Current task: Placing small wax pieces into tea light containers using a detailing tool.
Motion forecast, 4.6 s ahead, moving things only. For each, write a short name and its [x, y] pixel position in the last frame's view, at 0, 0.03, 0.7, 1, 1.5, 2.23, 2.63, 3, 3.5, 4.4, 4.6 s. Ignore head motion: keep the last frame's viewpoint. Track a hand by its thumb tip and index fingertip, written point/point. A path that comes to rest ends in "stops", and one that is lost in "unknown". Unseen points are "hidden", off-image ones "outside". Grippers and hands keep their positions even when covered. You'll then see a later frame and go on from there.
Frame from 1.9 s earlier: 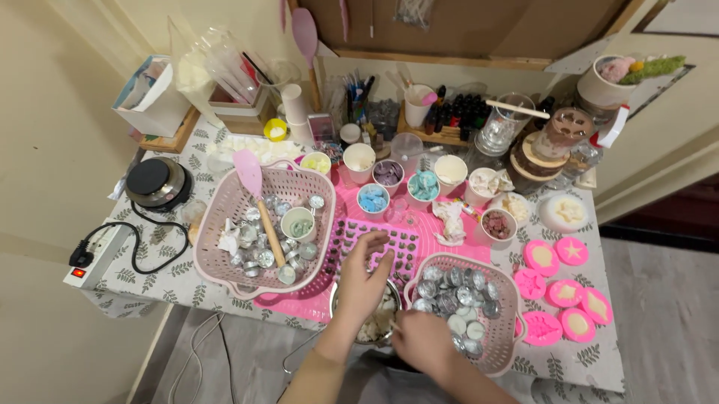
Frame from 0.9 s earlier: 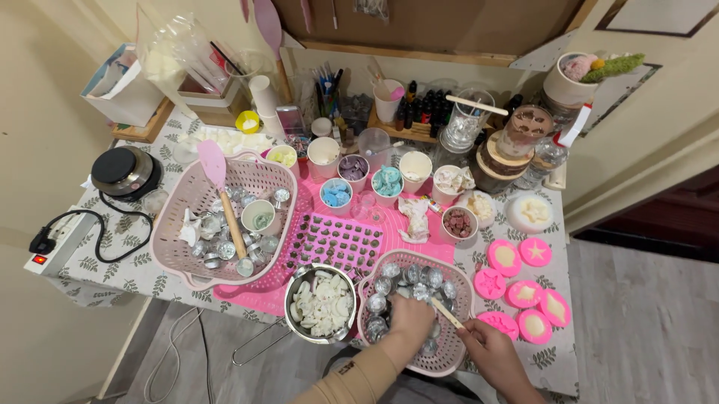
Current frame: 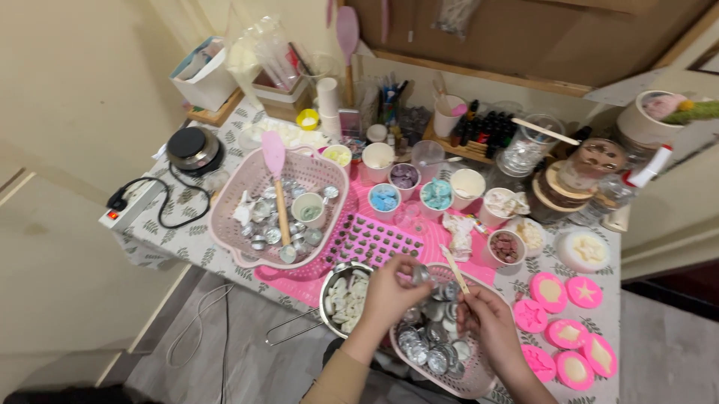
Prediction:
wooden craft stick: [455, 272] [453, 271] [377, 289] [373, 295] [370, 309] [370, 312] [369, 308] [373, 304] [368, 302] [366, 309] [367, 318]
tea light tin with white wax: [420, 275] [411, 270] [349, 279] [353, 285] [356, 302] [356, 307] [354, 301] [351, 293] [351, 289] [358, 305] [358, 312]
left hand: [432, 286]/[419, 268] [424, 281]/[412, 263] [364, 292]/[360, 268] [364, 296]/[358, 273] [363, 310]/[359, 291] [362, 318]/[362, 299] [361, 313]/[362, 295] [359, 302]/[356, 283] [349, 290]/[357, 272] [348, 299]/[362, 298] [347, 301]/[361, 300]
right hand: [471, 298]/[459, 300] [465, 295]/[453, 297] [390, 297]/[394, 302] [381, 303]/[384, 300] [379, 316]/[381, 316] [380, 318]/[382, 318] [380, 314]/[380, 315] [383, 311]/[385, 319] [378, 309]/[369, 319] [374, 319]/[365, 331] [376, 321]/[367, 333]

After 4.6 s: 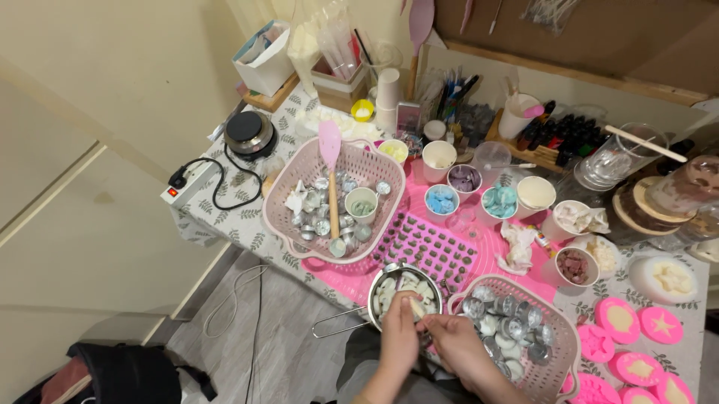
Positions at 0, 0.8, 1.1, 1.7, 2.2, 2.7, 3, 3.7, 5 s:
wooden craft stick: [419, 311] [418, 304] [422, 298] [421, 303] [415, 304] [417, 305] [416, 315] [414, 304] [419, 293]
tea light tin with white wax: [412, 304] [411, 304] [401, 292] [411, 294] [407, 294] [406, 294] [408, 303] [407, 296] [398, 288]
left hand: [403, 291]/[416, 292] [429, 310]/[419, 298] [416, 302]/[412, 290] [418, 300]/[417, 288] [415, 304]/[412, 289] [410, 305]/[413, 288] [407, 311]/[412, 295] [407, 305]/[408, 289] [412, 297]/[403, 279]
right hand: [429, 315]/[419, 326] [428, 314]/[425, 323] [432, 310]/[428, 320] [432, 311]/[428, 315] [425, 314]/[416, 323] [429, 317]/[424, 323] [427, 322]/[418, 331] [424, 314]/[418, 327] [428, 302]/[422, 309]

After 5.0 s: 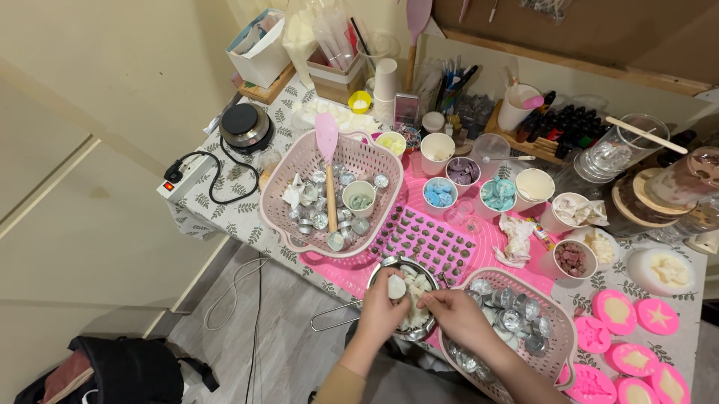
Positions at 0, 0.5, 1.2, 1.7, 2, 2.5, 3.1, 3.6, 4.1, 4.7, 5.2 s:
wooden craft stick: [417, 292] [411, 289] [422, 290] [419, 296] [417, 295] [412, 303] [410, 309] [412, 318] [411, 314] stops
tea light tin with white wax: [395, 287] [403, 291] [398, 289] [402, 284] [405, 280] [404, 285] [403, 291] [406, 300] stops
left hand: [409, 296]/[400, 278] [412, 302]/[407, 278] [411, 301]/[404, 279] [405, 295]/[403, 270] [405, 286]/[410, 266] [404, 283]/[411, 274] [401, 290]/[408, 283] [403, 298]/[410, 292] [402, 297]/[406, 295] [400, 297]/[405, 301] [400, 299]/[406, 303]
right hand: [426, 300]/[420, 307] [424, 302]/[418, 289] [435, 303]/[432, 295] [430, 306]/[423, 310] [427, 306]/[419, 314] [421, 314]/[412, 321] [418, 321]/[414, 328] [418, 326]/[416, 337] [415, 323]/[413, 334] [414, 322]/[412, 332] [414, 318]/[409, 329]

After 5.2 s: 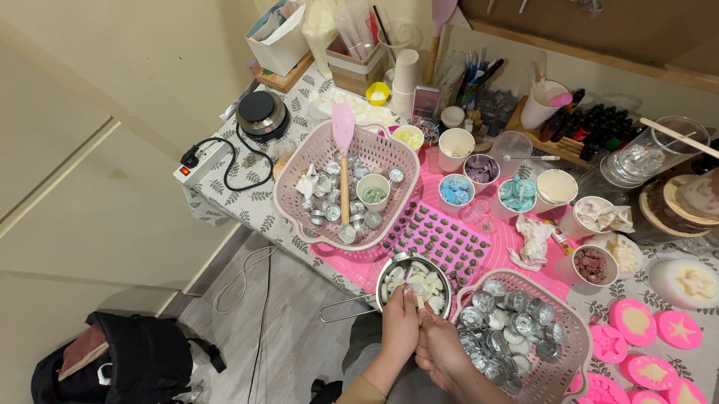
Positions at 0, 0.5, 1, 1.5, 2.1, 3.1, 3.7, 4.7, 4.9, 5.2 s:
wooden craft stick: [420, 303] [419, 302] [421, 305] [423, 308] [426, 306] [433, 296] [428, 297] [429, 306] [424, 309] [421, 316]
left hand: [410, 291]/[416, 296] [405, 286]/[411, 290] [413, 292]/[416, 290] [414, 294]/[418, 295] [414, 292]/[414, 292] [427, 301]/[426, 272] [427, 305]/[419, 275] [415, 284]/[421, 277] [416, 290]/[420, 286] [417, 297]/[421, 295]
right hand: [423, 311]/[418, 322] [426, 307]/[419, 324] [424, 316]/[423, 326] [425, 314]/[424, 327] [427, 308]/[426, 328] [440, 305]/[438, 297] [439, 307]/[437, 296] [438, 314]/[438, 335] [432, 322]/[432, 335] [426, 329]/[425, 340]

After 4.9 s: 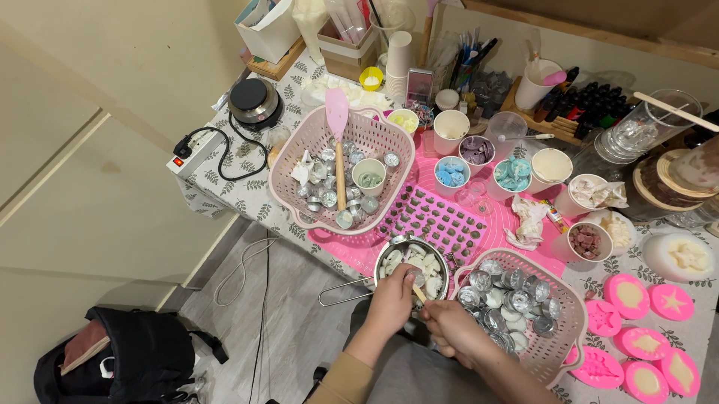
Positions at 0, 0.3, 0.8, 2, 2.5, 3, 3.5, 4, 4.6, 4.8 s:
wooden craft stick: [420, 294] [417, 302] [420, 301] [424, 285] [423, 293] [422, 299] [419, 296] [434, 291] [461, 291] [463, 292]
tea light tin with white wax: [415, 278] [415, 288] [414, 289] [417, 283] [414, 281] [418, 288] [415, 284] [407, 269] [412, 257] [414, 260]
left hand: [411, 276]/[415, 272] [412, 283]/[417, 281] [412, 287]/[416, 286] [411, 274]/[417, 276] [411, 274]/[415, 275] [416, 284]/[413, 281] [416, 285]/[411, 282] [407, 262]/[406, 256] [414, 265]/[414, 241] [412, 270]/[415, 242]
right hand: [428, 307]/[428, 319] [422, 314]/[422, 324] [425, 309]/[422, 323] [431, 298]/[430, 305] [433, 303]/[433, 308] [425, 306]/[423, 323] [421, 304]/[421, 320] [435, 292]/[432, 307] [460, 299]/[461, 293] [462, 300]/[466, 286]

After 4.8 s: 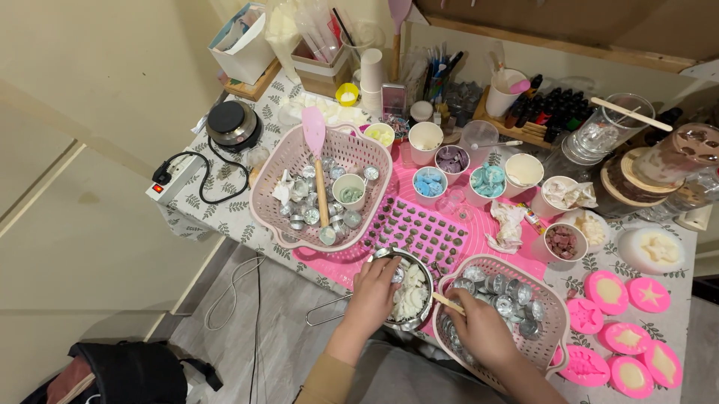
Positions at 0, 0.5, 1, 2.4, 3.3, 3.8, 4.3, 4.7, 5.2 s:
wooden craft stick: [448, 303] [462, 316] hidden [488, 331] stops
tea light tin with white wax: [397, 275] [397, 283] [389, 267] [394, 262] [416, 284] [420, 293] [420, 298] stops
blue detailing tool with white tips: hidden hidden hidden [479, 225] [469, 271] [469, 283] [467, 286] stops
left hand: [396, 286]/[396, 257] [395, 289]/[400, 265] [373, 260]/[397, 261] [380, 251]/[407, 252] [405, 276]/[420, 278] [414, 280]/[421, 298] [413, 284]/[417, 307] [413, 288]/[420, 309] [412, 290]/[418, 311]
right hand: [447, 311]/[450, 297] [464, 321]/[467, 312] [472, 303]/[481, 289] [481, 220]/[510, 207] [463, 248]/[452, 277] [477, 257]/[463, 292] [465, 261]/[457, 296] [457, 265]/[456, 297] [450, 266]/[451, 297]

